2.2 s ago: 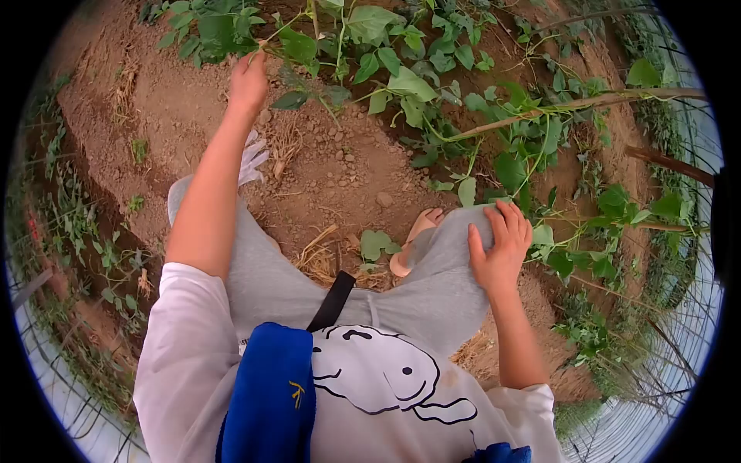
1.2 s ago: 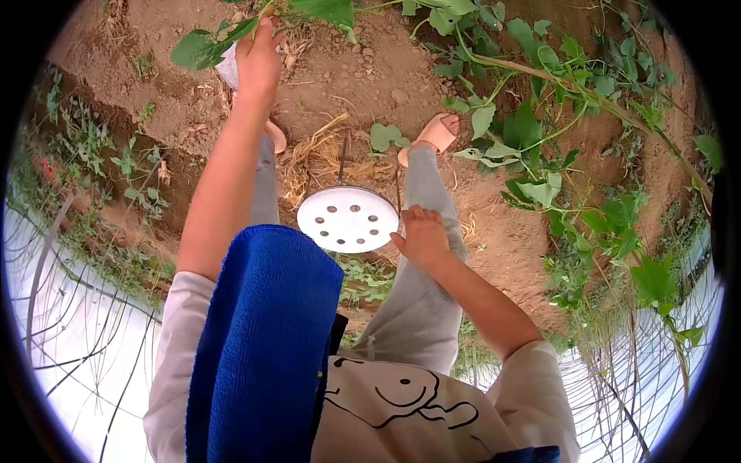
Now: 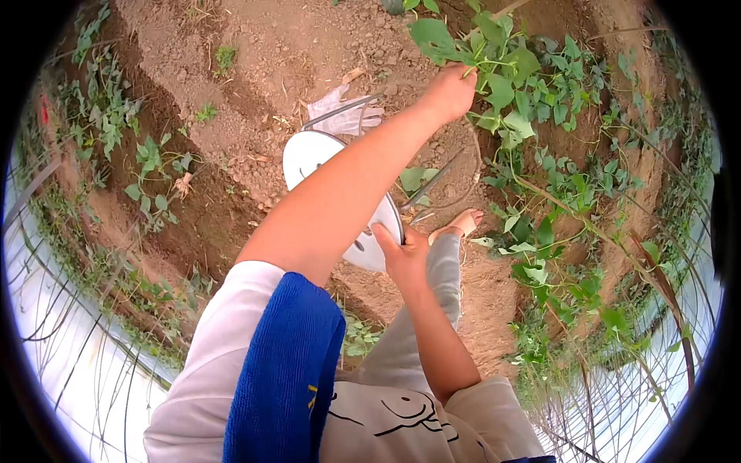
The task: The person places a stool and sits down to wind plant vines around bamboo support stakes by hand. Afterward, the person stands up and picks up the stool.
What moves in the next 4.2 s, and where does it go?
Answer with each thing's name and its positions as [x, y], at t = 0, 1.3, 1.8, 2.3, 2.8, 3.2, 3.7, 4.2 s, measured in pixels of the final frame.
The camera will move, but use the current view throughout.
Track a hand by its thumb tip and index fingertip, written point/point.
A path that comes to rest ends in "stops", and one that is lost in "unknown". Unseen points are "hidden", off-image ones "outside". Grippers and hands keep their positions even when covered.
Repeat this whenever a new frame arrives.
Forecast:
white round stool with metal legs: [345, 199] [367, 116] [307, 132] [341, 141] stops
bunch of bean vines with large pale leaves: [480, 60] [507, 29] [473, 24] [523, 20] [531, 44] [545, 73] stops
left hand: [474, 73]/[472, 71] [495, 7]/[487, 14] [459, 15]/[461, 27] outside/[506, 12] [524, 33]/[522, 43] [531, 39]/[532, 51] [515, 68]/[522, 64] [502, 76]/[508, 64]
right hand: [375, 230]/[377, 234] [394, 144]/[383, 152] [315, 118]/[327, 115] [397, 99]/[402, 92] [436, 107]/[447, 101] [476, 82]/[506, 78] [494, 70]/[499, 74] [539, 71]/[535, 77]

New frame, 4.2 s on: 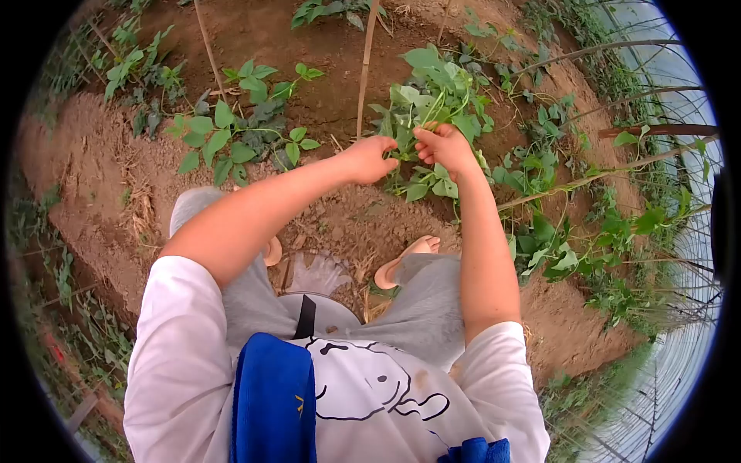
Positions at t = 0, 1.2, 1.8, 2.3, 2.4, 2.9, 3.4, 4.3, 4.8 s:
bunch of bean vines with large pale leaves: [426, 122] [415, 122] [402, 109] [412, 119] [411, 120] [406, 112] [427, 117] [431, 93] [442, 94]
left hand: [396, 163]/[393, 147] [384, 145]/[388, 141] [366, 116]/[363, 120] [383, 121]/[381, 125] [389, 130]/[386, 134] [382, 129]/[383, 135] [393, 126]/[395, 132] [400, 110]/[403, 113] [401, 123]/[407, 118]
right hand: [417, 130]/[419, 136] [405, 137]/[405, 137] [417, 125]/[414, 130] [471, 121]/[459, 127] [469, 123]/[458, 128] [427, 123]/[423, 130] [451, 114]/[452, 120] [414, 109]/[417, 107] [410, 118]/[412, 110]

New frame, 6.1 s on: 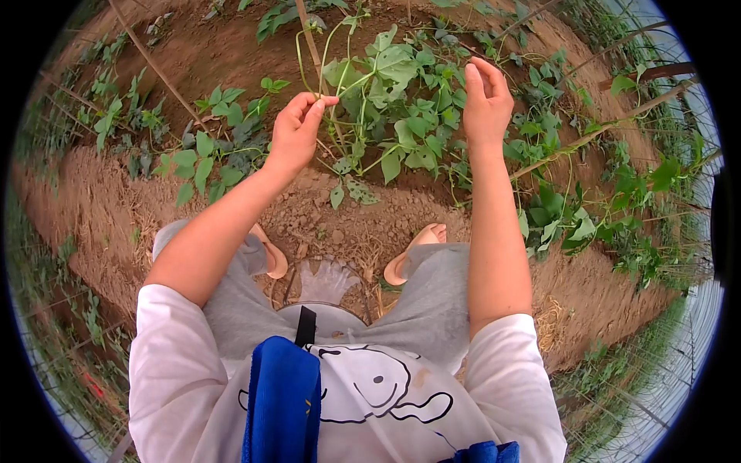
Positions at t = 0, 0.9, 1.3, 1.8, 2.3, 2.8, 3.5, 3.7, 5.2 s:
bunch of bean vines with large pale leaves: [370, 93] [368, 86] [357, 88] [374, 100] [363, 95] [371, 102] [356, 96] [350, 100] [356, 98]
trailing bean vine with small green leaves: [438, 98] [438, 98] [438, 98] [445, 100] [440, 88] [446, 81] [429, 55] stops
left hand: [321, 102]/[330, 101] [299, 90]/[308, 93] [295, 84]/[305, 85] [321, 114]/[328, 116] [311, 121]/[315, 126] [314, 128]/[314, 134] [289, 118]/[292, 123] [288, 121]/[291, 124] [298, 134]/[303, 141]
right hand: [471, 68]/[471, 63] [519, 88]/[513, 86] [477, 99]/[473, 98] [433, 135]/[438, 123] [441, 123]/[451, 112] [434, 109]/[437, 97] [440, 140]/[436, 147] [444, 147]/[441, 150] [447, 127]/[442, 131]

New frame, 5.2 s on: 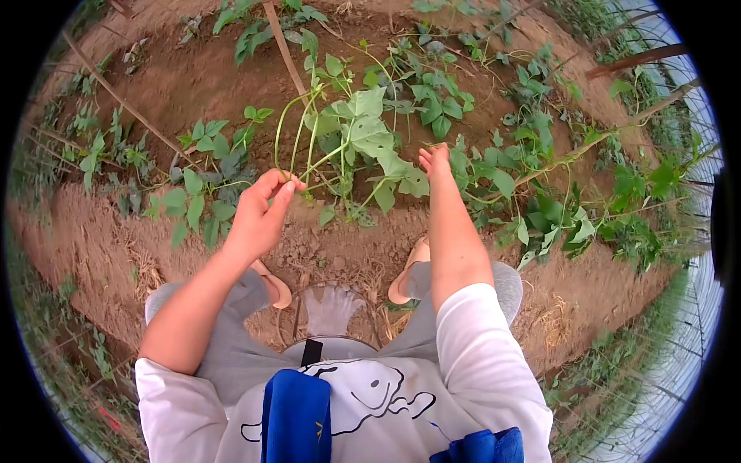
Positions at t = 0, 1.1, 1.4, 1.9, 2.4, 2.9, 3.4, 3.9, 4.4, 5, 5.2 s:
bunch of bean vines with large pale leaves: [350, 139] [352, 129] [360, 115] [342, 121] [328, 135] [318, 132] [322, 132] [324, 133] stops
trailing bean vine with small green leaves: [405, 87] [405, 87] [405, 87] [405, 87] [405, 87] [380, 79] [420, 91] [457, 121] [461, 124] [456, 120] [453, 116]
left hand: [291, 186]/[297, 190] [298, 152]/[303, 156] [310, 128]/[315, 133] [279, 161]/[288, 162] [249, 164]/[256, 167] [251, 162]/[258, 164] [257, 152]/[263, 154] [263, 151]/[269, 152] [267, 150]/[273, 152] stops
right hand: [441, 143]/[436, 146] [421, 153]/[413, 157] [400, 120]/[398, 119] [362, 177]/[363, 177] [402, 163]/[397, 165] [388, 133]/[392, 129] [399, 136]/[398, 132] [403, 142]/[402, 142] [406, 144]/[404, 143] [407, 139]/[403, 140] [408, 136]/[403, 140]

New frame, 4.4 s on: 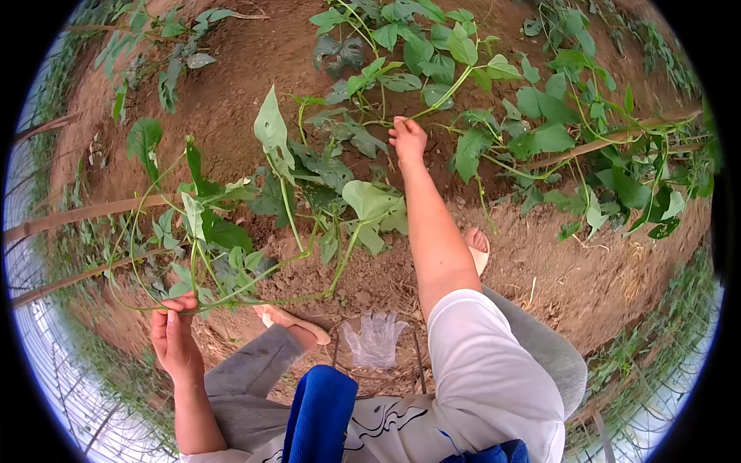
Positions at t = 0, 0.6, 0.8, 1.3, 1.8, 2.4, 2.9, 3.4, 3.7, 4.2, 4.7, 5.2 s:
bunch of bean vines with large pale leaves: [237, 220] [241, 218] [243, 219] [243, 221] [243, 223] [257, 218] [192, 302] [183, 338] [205, 304] [232, 251] [246, 260] [198, 273]
trailing bean vine with small green leaves: [463, 72] [454, 66] [445, 60] [393, 49] [389, 47] [393, 42] [359, 42] [281, 166] [305, 128] stops
right hand: [396, 120]/[395, 119] [395, 113]/[393, 115] [396, 108]/[394, 114] [342, 93]/[362, 77] [351, 87]/[350, 85] [357, 104]/[367, 96] [371, 52]/[369, 53] [281, 282]/[297, 271] [236, 333]/[245, 307] [223, 297]/[249, 296] [231, 317]/[262, 300] [233, 324]/[244, 308]

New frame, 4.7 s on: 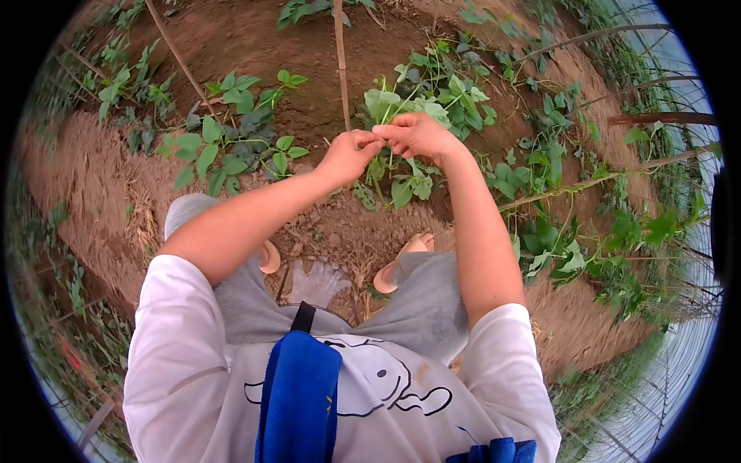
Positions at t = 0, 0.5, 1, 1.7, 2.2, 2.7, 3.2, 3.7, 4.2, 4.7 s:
bunch of bean vines with large pale leaves: [403, 118] [392, 101] [407, 90] [408, 88] [409, 93] [403, 97] [398, 92] [416, 84] [409, 94] [378, 75]
left hand: [379, 146]/[380, 145] [358, 107]/[363, 108] [370, 98]/[375, 94] [375, 143]/[377, 123] [369, 133]/[376, 131] [374, 131]/[378, 131] [367, 112]/[373, 118] [381, 102]/[385, 105] [311, 66]/[316, 69] [369, 43]/[372, 44]
right hand: [377, 132]/[389, 141] [361, 140]/[368, 140] [361, 124]/[374, 126] [364, 120]/[373, 126] [364, 131]/[368, 126] [366, 128]/[370, 124] [369, 131]/[374, 117] [369, 110]/[372, 115] [400, 57]/[402, 59] [357, 27]/[360, 31]

